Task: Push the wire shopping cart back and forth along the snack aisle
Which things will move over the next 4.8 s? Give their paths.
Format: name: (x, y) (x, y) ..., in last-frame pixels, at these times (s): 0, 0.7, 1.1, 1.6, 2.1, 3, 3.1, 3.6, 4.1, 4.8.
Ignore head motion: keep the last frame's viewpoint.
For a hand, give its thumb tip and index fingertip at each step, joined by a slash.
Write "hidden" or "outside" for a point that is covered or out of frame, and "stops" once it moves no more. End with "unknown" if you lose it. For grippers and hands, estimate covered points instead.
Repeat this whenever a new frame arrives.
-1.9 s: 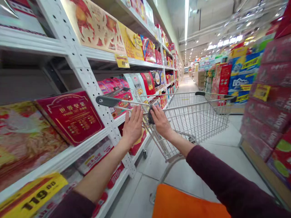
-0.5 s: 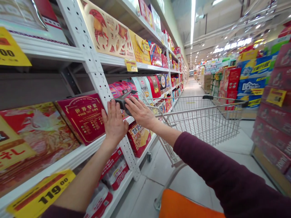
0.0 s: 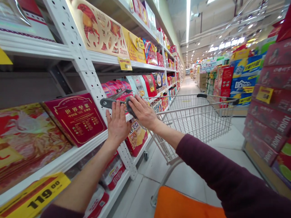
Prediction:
wire shopping cart: (187, 122) (186, 122) (186, 120) (186, 120) (183, 121) (178, 125) (178, 125) (179, 121) (183, 120) (182, 119)
dark gray cleaning cloth: (131, 105) (159, 114) (177, 111) (175, 111) (188, 110) (193, 115) (199, 115) (199, 113) (234, 111) (248, 115)
left hand: (129, 122)/(124, 104) (150, 122)/(153, 106) (162, 123)/(166, 107) (164, 120)/(166, 107) (163, 120)/(164, 108) (154, 122)/(150, 110) (155, 122)/(150, 109) (181, 122)/(181, 108) (180, 119)/(179, 107) (209, 122)/(209, 109)
right hand: (137, 112)/(129, 104) (162, 117)/(156, 110) (181, 114)/(175, 106) (177, 112)/(172, 106) (189, 107)/(185, 106) (199, 116)/(192, 110) (205, 116)/(198, 109) (203, 112)/(198, 107) (240, 110)/(232, 106) (256, 110)/(246, 107)

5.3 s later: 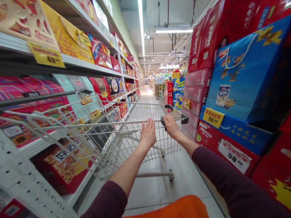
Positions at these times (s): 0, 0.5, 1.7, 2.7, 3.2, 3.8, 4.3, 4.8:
wire shopping cart: (132, 134) (130, 136) (126, 139) (125, 139) (126, 138) (129, 135) (130, 133) (131, 132)
dark gray cleaning cloth: (164, 122) (156, 122) (133, 123) (117, 127) (129, 124) (145, 121) (164, 119) (170, 118)
left hand: (153, 134)/(154, 121) (143, 135)/(143, 122) (106, 141)/(105, 125) (93, 144)/(91, 127) (115, 137)/(115, 122) (131, 134)/(132, 120) (140, 133)/(141, 120) (148, 132)/(149, 120)
right hand: (168, 122)/(163, 117) (159, 124)/(156, 118) (137, 125)/(132, 119) (120, 128)/(116, 122) (131, 126)/(128, 121) (149, 123)/(144, 117) (168, 122)/(164, 116) (174, 121)/(170, 116)

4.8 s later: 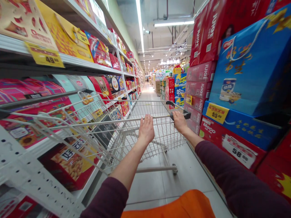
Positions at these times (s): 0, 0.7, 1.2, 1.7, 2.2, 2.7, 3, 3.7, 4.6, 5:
wire shopping cart: (134, 130) (134, 131) (132, 133) (131, 137) (133, 139) (133, 137) (131, 139) (128, 140) (133, 140) (129, 142)
dark gray cleaning cloth: (172, 115) (157, 119) (150, 120) (94, 137) (97, 142) (102, 136) (123, 147) (125, 142) (123, 146) (103, 134)
left hand: (151, 129)/(151, 117) (151, 131)/(151, 118) (132, 135)/(131, 120) (90, 150)/(86, 133) (87, 161)/(86, 145) (95, 154)/(91, 137) (106, 162)/(101, 145) (108, 162)/(105, 146) (110, 160)/(107, 145) (102, 153)/(94, 140)
right hand: (176, 118)/(172, 113) (161, 121)/(156, 115) (154, 122)/(149, 116) (100, 139)/(91, 134) (99, 152)/(91, 149) (106, 139)/(99, 134) (124, 151)/(117, 147) (127, 147)/(119, 143) (122, 151)/(115, 148) (103, 137)/(93, 133)

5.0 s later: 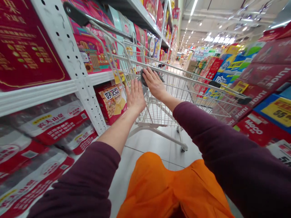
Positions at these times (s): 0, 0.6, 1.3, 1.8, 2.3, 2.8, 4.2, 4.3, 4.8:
wire shopping cart: (169, 96) (169, 94) (171, 95) (171, 93) (171, 93) (170, 94) (174, 94) (173, 94) (177, 92)
dark gray cleaning cloth: (148, 78) (154, 89) (161, 99) (166, 90) (183, 82) (179, 105) (195, 101) (194, 105) (205, 99)
left hand: (143, 96)/(140, 80) (147, 100)/(146, 86) (150, 105)/(151, 91) (157, 101)/(158, 88) unknown
right hand: (148, 81)/(140, 73) (156, 94)/(148, 88) (161, 103)/(154, 99) (166, 96)/(161, 90) (184, 86)/(179, 76) (180, 108)/(174, 103) (196, 106)/(191, 99) (195, 109)/(191, 103) (207, 102)/(203, 94)

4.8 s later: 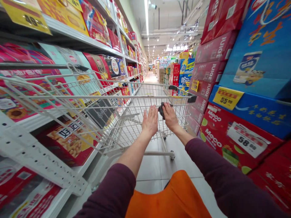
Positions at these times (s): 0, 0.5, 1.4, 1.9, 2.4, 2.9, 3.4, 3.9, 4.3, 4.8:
wire shopping cart: (134, 113) (135, 112) (139, 112) (138, 112) (138, 113) (135, 113) (134, 115) (133, 117) (131, 117) (129, 116)
dark gray cleaning cloth: (163, 110) (172, 108) (184, 102) (183, 117) (173, 109) (165, 104) (163, 120) (152, 113) (149, 115) (141, 112)
left hand: (154, 122)/(156, 108) (158, 120)/(161, 107) (169, 116)/(174, 104) (166, 121)/(171, 109) (162, 118)/(165, 106) (153, 117)/(156, 104) (148, 125)/(151, 111) (136, 123)/(138, 108) (132, 128)/(134, 113) (127, 129)/(128, 114)
right hand: (166, 112)/(160, 106) (175, 111)/(171, 102) (187, 106)/(184, 96) (186, 119)/(182, 111) (175, 113)/(170, 105) (168, 108)/(164, 98) (165, 123)/(159, 118) (153, 116)/(146, 111) (152, 117)/(144, 111) (142, 117)/(133, 112)

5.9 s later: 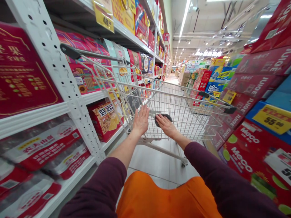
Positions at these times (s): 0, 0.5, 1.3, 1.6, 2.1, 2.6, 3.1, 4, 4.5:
dark gray cleaning cloth: (161, 120) (148, 104) (136, 103) (138, 115) (129, 100) (134, 99) (148, 118) (161, 118) (166, 110)
left hand: (145, 121)/(148, 109) (134, 113)/(135, 100) (122, 114)/(122, 101) (123, 118)/(125, 106) (117, 112)/(116, 98) (127, 111)/(127, 98) (136, 118)/(138, 105) (149, 119)/(154, 109) (154, 116)/(158, 105)
right hand: (161, 124)/(155, 120) (147, 107)/(140, 102) (134, 108)/(127, 102) (138, 119)/(131, 116) (128, 106)/(120, 101) (137, 105)/(130, 99) (149, 122)/(143, 118) (162, 121)/(156, 117) (168, 116)/(162, 111)

